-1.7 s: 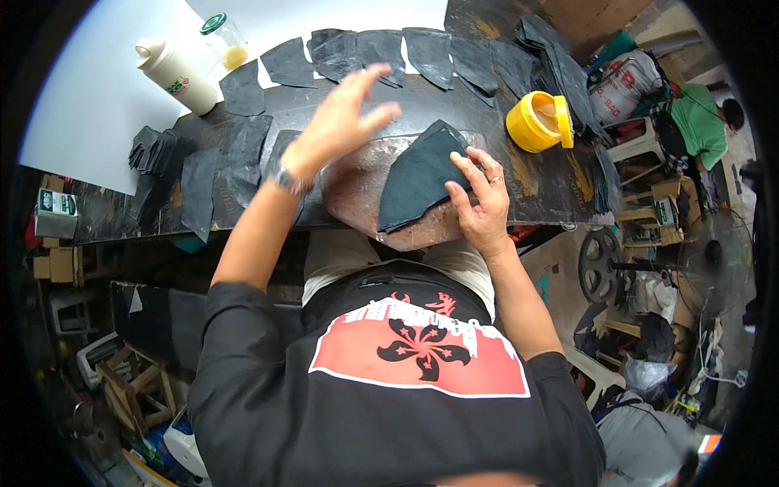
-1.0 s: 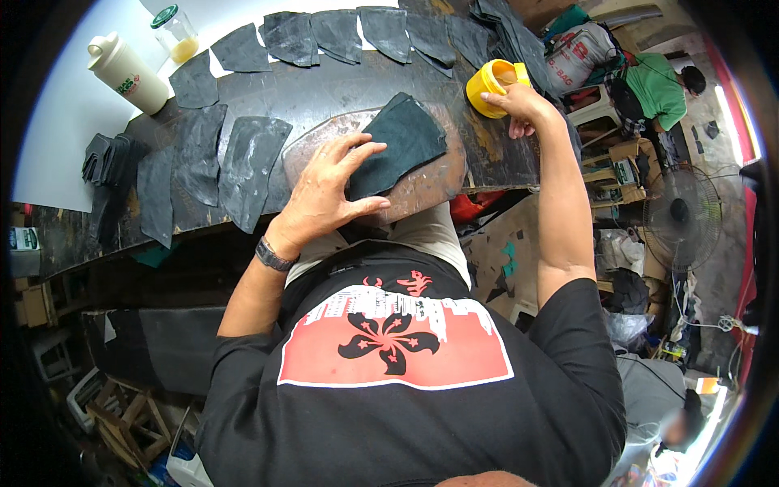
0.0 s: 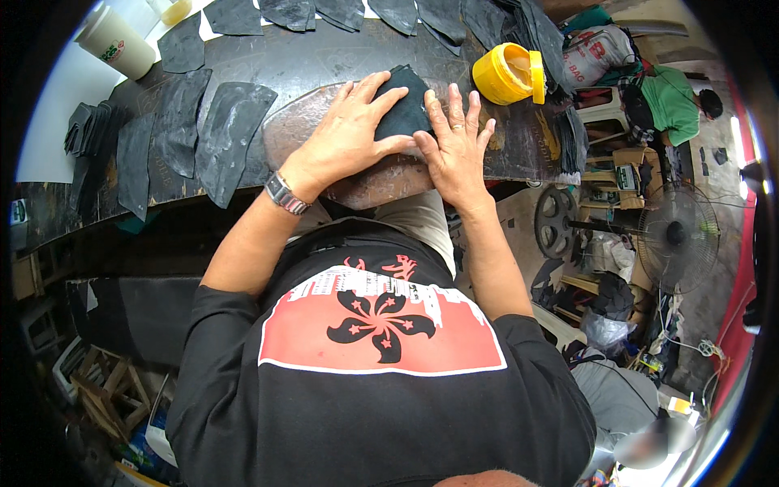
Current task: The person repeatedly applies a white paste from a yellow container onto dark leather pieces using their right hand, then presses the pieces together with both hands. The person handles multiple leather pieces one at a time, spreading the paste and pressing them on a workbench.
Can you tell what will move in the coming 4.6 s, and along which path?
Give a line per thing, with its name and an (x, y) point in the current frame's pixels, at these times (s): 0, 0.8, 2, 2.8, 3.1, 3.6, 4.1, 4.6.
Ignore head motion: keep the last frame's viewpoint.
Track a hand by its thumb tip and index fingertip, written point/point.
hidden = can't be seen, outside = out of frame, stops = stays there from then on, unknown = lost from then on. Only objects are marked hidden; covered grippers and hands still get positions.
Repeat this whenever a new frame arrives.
left hand: (402, 138)/(403, 89) (373, 111)/(392, 89) (374, 103)/(386, 84) (375, 104)/(381, 72) (373, 106)/(375, 86) (348, 113)/(358, 95) (345, 111)/(349, 91) (348, 117)/(350, 96)
right hand: (413, 135)/(427, 97) (391, 151)/(424, 97) (353, 195)/(356, 136) (467, 117)/(434, 105) (410, 119)/(430, 85) (376, 144)/(394, 92) (477, 106)/(476, 87) (491, 77)/(502, 83)

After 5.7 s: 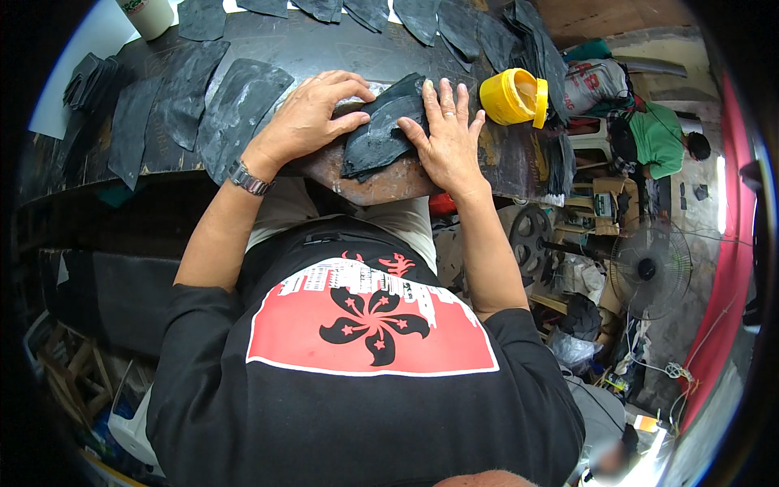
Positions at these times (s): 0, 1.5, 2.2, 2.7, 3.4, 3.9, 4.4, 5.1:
left hand: (362, 117)/(366, 98) (355, 118)/(370, 92) (354, 121)/(372, 85) (329, 109)/(368, 70) (337, 110)/(360, 106) (338, 109)/(361, 107) (348, 112)/(358, 109) (368, 120)/(359, 95)
right hand: (397, 122)/(429, 85) (369, 192)/(359, 142) (368, 159)/(373, 113) (348, 181)/(345, 126) (362, 196)/(362, 142) (352, 223)/(341, 172) (370, 217)/(362, 180) (389, 152)/(421, 100)

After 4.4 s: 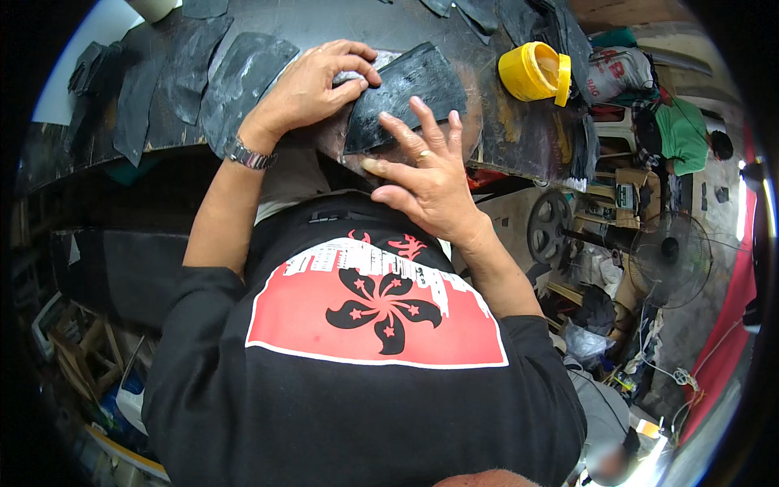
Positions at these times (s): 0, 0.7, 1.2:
dark leather piece: (404, 96) (401, 83) (386, 73)
left hand: (358, 82)/(368, 79) (378, 90)/(369, 65) (350, 72)/(354, 47)
right hand: (378, 191)/(371, 152) (400, 123)/(435, 70) (393, 127)/(426, 62)

